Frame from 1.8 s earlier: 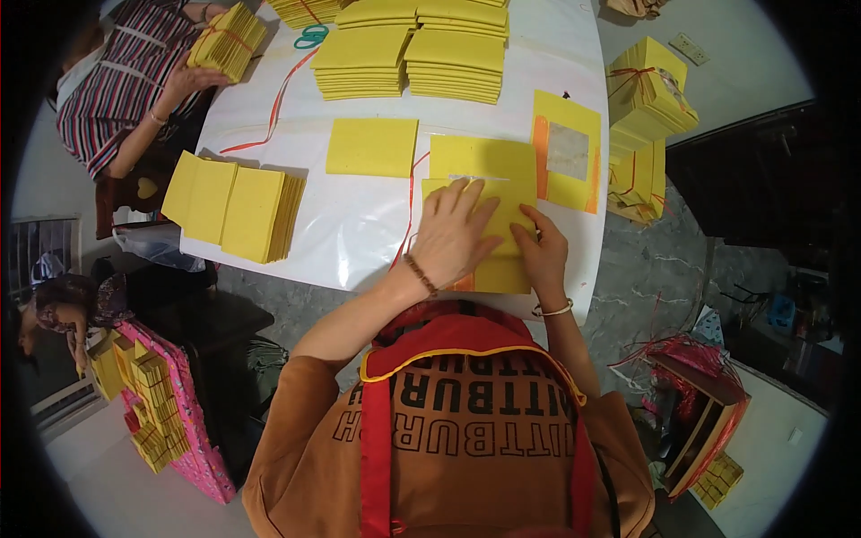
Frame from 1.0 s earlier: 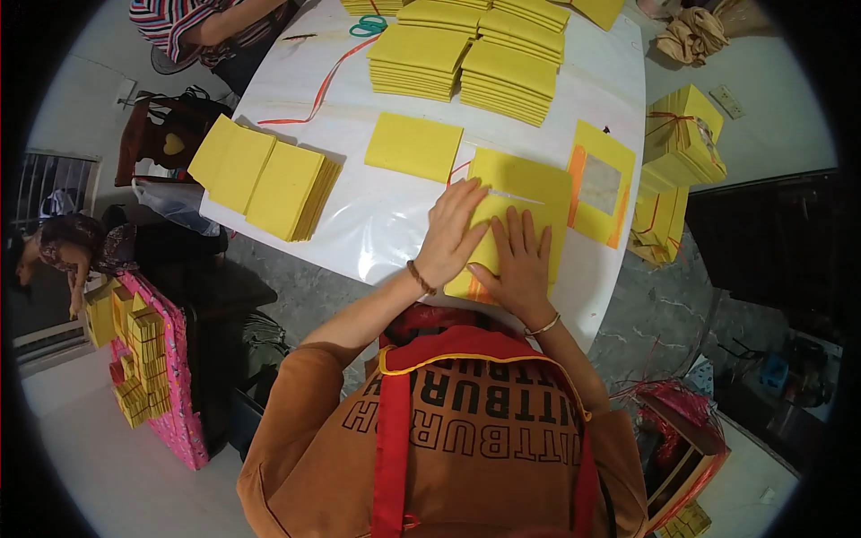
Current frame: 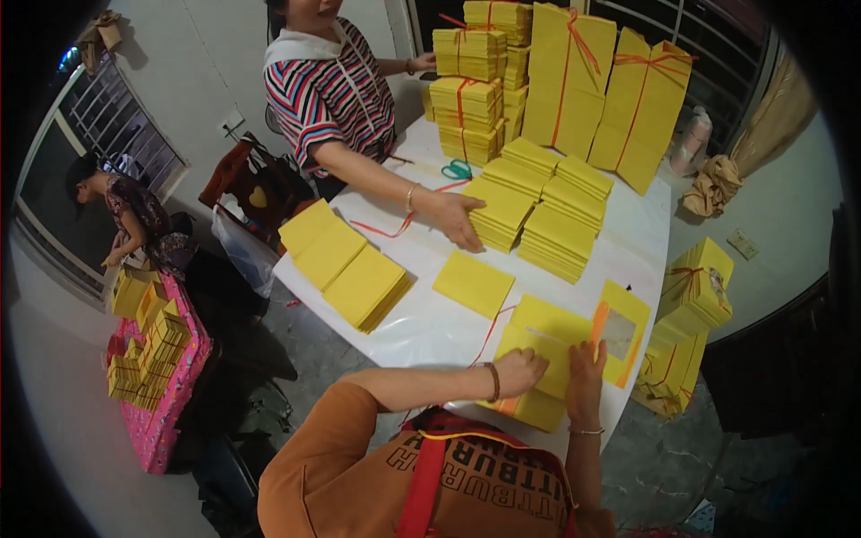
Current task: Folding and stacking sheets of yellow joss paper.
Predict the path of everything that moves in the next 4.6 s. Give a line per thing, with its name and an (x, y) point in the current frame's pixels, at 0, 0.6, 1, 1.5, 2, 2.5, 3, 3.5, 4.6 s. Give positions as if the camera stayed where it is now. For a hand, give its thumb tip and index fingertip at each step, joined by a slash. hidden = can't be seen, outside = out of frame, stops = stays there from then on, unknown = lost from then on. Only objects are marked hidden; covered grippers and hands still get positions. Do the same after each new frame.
yellow joss paper sheet: (535, 363) (485, 270) (476, 281) stops
left hand: (530, 376)/(537, 363) (464, 278)/(486, 261) (459, 297)/(477, 275) (476, 304)/(489, 276) (498, 407)/(517, 383) (506, 388)/(504, 386) (503, 382)/(503, 384) (490, 364)/(514, 361) (509, 347)/(498, 337)
right hand: (585, 352)/(599, 340) (583, 382)/(600, 370) (578, 385)/(594, 373) (581, 387)/(591, 373) (544, 398)/(545, 392) (573, 387)/(549, 388) (564, 395)/(553, 383) (555, 397)/(563, 378) (560, 376)/(572, 363)

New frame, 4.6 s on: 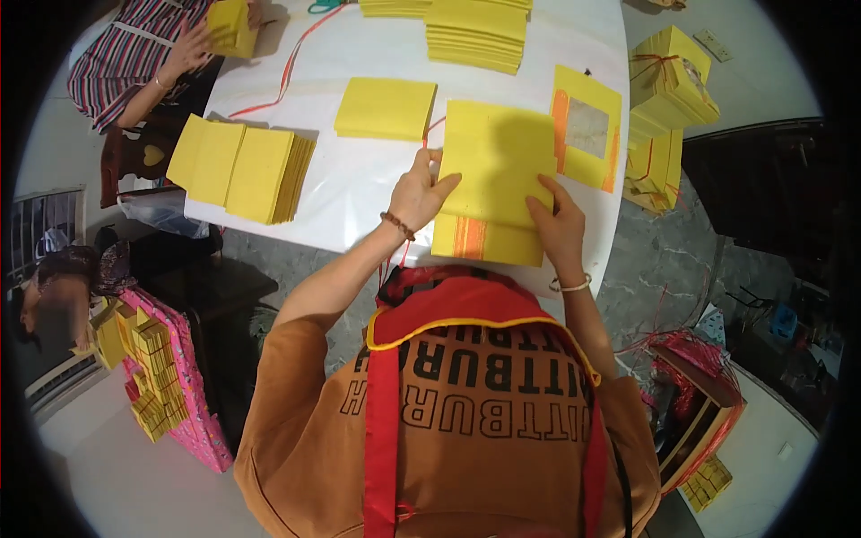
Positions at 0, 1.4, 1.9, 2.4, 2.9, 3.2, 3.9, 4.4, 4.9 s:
yellow joss paper sheet: (498, 168) (501, 183) (391, 110) (393, 109) (393, 111) (390, 108) stops
left hand: (455, 179)/(439, 170) (489, 201)/(513, 174) (374, 122)/(387, 98) (381, 131)/(402, 106) (379, 143)/(400, 114) (383, 139)/(403, 102) (454, 245)/(458, 219) (460, 234)/(458, 227) (454, 227)/(454, 227)
right hand: (531, 200)/(541, 179) (599, 177)/(598, 157) (598, 216)/(598, 204) (584, 217)/(584, 206) (566, 216)/(565, 205) (575, 210)/(576, 197) (524, 235)/(523, 221) (548, 217)/(528, 214) (544, 229)/(529, 218)

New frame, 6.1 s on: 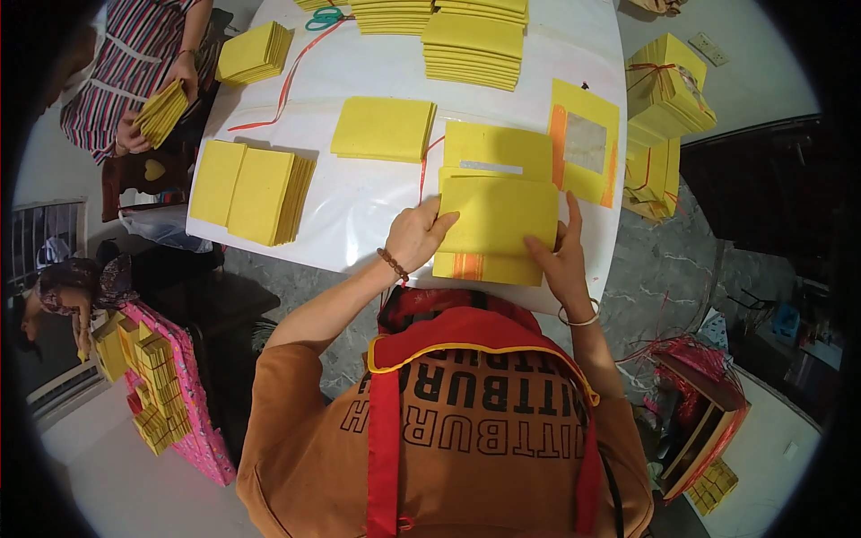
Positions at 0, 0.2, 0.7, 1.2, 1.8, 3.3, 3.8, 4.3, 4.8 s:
yellow joss paper sheet: (498, 215) (496, 211) (494, 209) (490, 211) (494, 208) (382, 123) stops
left hand: (454, 215)/(441, 216) (454, 209)/(435, 213) (444, 194)/(429, 179) (495, 241)/(506, 200) (483, 255)/(511, 219) (385, 164)/(405, 132) (460, 274)/(473, 250) (461, 251)/(458, 248) (459, 242)/(461, 244)
right hand: (530, 237)/(539, 207) (527, 229)/(541, 200) (526, 226)/(539, 201) (504, 235)/(521, 199) (508, 229)/(518, 191) (563, 235)/(565, 220) (530, 243)/(533, 235) (548, 231)/(533, 230) (549, 237)/(538, 228)

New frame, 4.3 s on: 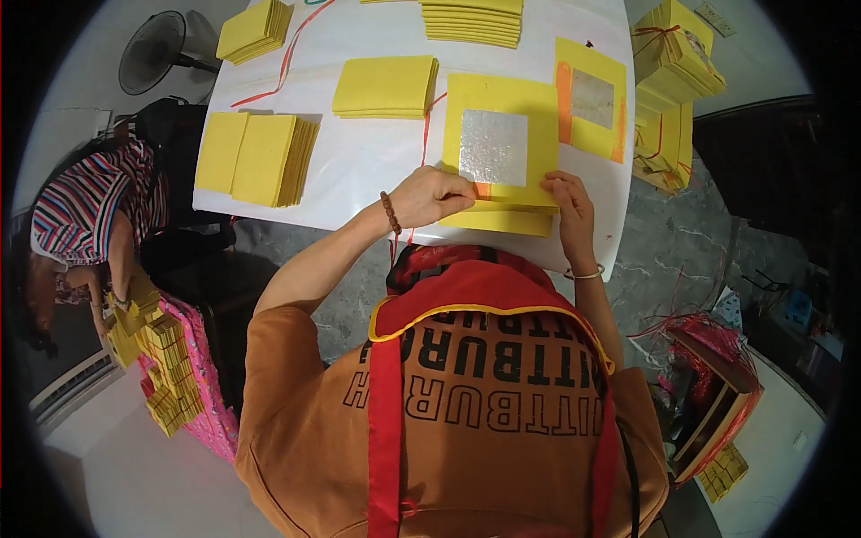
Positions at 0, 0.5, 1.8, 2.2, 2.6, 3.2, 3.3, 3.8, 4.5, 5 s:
yellow joss paper sheet: (498, 147) (497, 145) (498, 145) (497, 144) (499, 139) (500, 182) (504, 173) (499, 172) stops
left hand: (468, 204)/(464, 202) (466, 195)/(467, 198) (462, 234)/(483, 212) (465, 209)/(469, 201) (453, 195)/(469, 165) (446, 192)/(452, 183) (450, 180)/(452, 169) (449, 176)/(438, 134) (513, 203)/(520, 159) (486, 171)/(487, 129)

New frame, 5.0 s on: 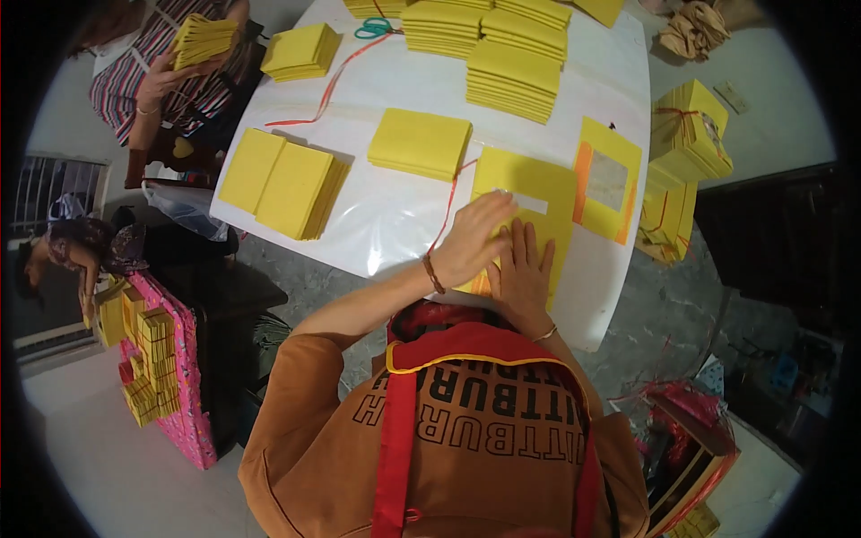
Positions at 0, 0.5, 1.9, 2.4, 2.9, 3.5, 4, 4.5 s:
yellow joss paper sheet: (511, 245) (508, 244) (426, 144) stops
yellow joss paper sheet marked 9x11: (509, 293) (509, 293) (509, 293) (509, 293) (515, 232) (517, 227) (521, 227) (515, 253)
left hand: (503, 245)/(511, 206) (497, 280)/(521, 242) (413, 171)/(430, 141) (436, 216)/(454, 195) (481, 288)/(486, 272) (478, 265)/(479, 266) (475, 282)/(486, 257) (458, 278)/(475, 268)
right hand: (491, 262)/(507, 230) (548, 253)/(555, 228) (589, 257)/(588, 245) (575, 257)/(577, 245) (540, 274)/(541, 265) (573, 263)/(548, 261) (550, 263)/(548, 253) (542, 298)/(543, 285)

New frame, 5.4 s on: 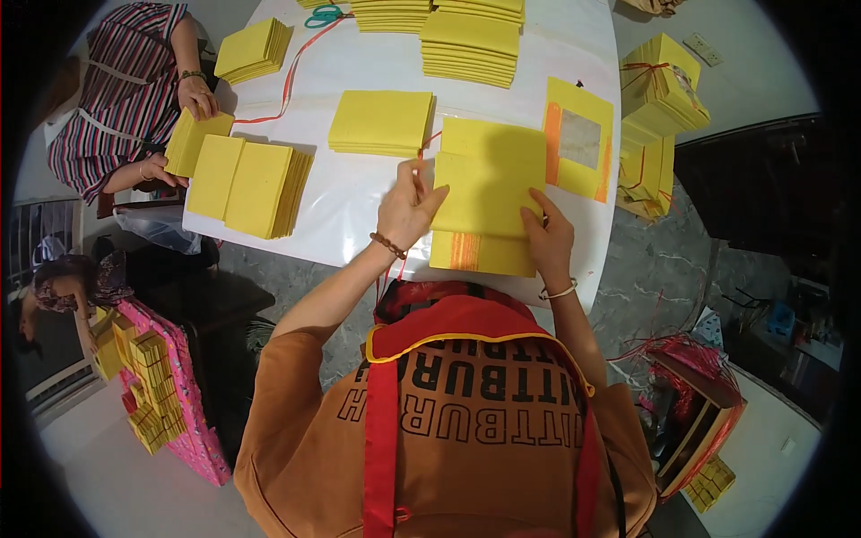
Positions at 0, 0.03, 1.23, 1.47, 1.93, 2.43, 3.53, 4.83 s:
yellow joss paper sheet marked 9x11: (490, 196) (489, 197) (494, 172) (386, 112) (386, 118) (384, 117) (377, 117) (377, 117)
yellow joss paper sheet: hidden hidden (471, 206) (471, 206) (471, 206) (471, 206) (489, 221) (480, 216)
left hand: (444, 193)/(433, 185) (444, 191)/(431, 181) (467, 189)/(490, 170) (373, 129)/(394, 106) (376, 147)/(393, 120) (373, 147)/(391, 117) (448, 248)/(448, 243) (429, 218)/(461, 203)
right hand: (524, 214)/(532, 195) (524, 215)/(531, 196) (560, 234)/(561, 217) (559, 235)/(554, 224) (559, 234)/(553, 225) (553, 228)/(554, 217) (534, 232)/(526, 231) (530, 237)/(539, 220)

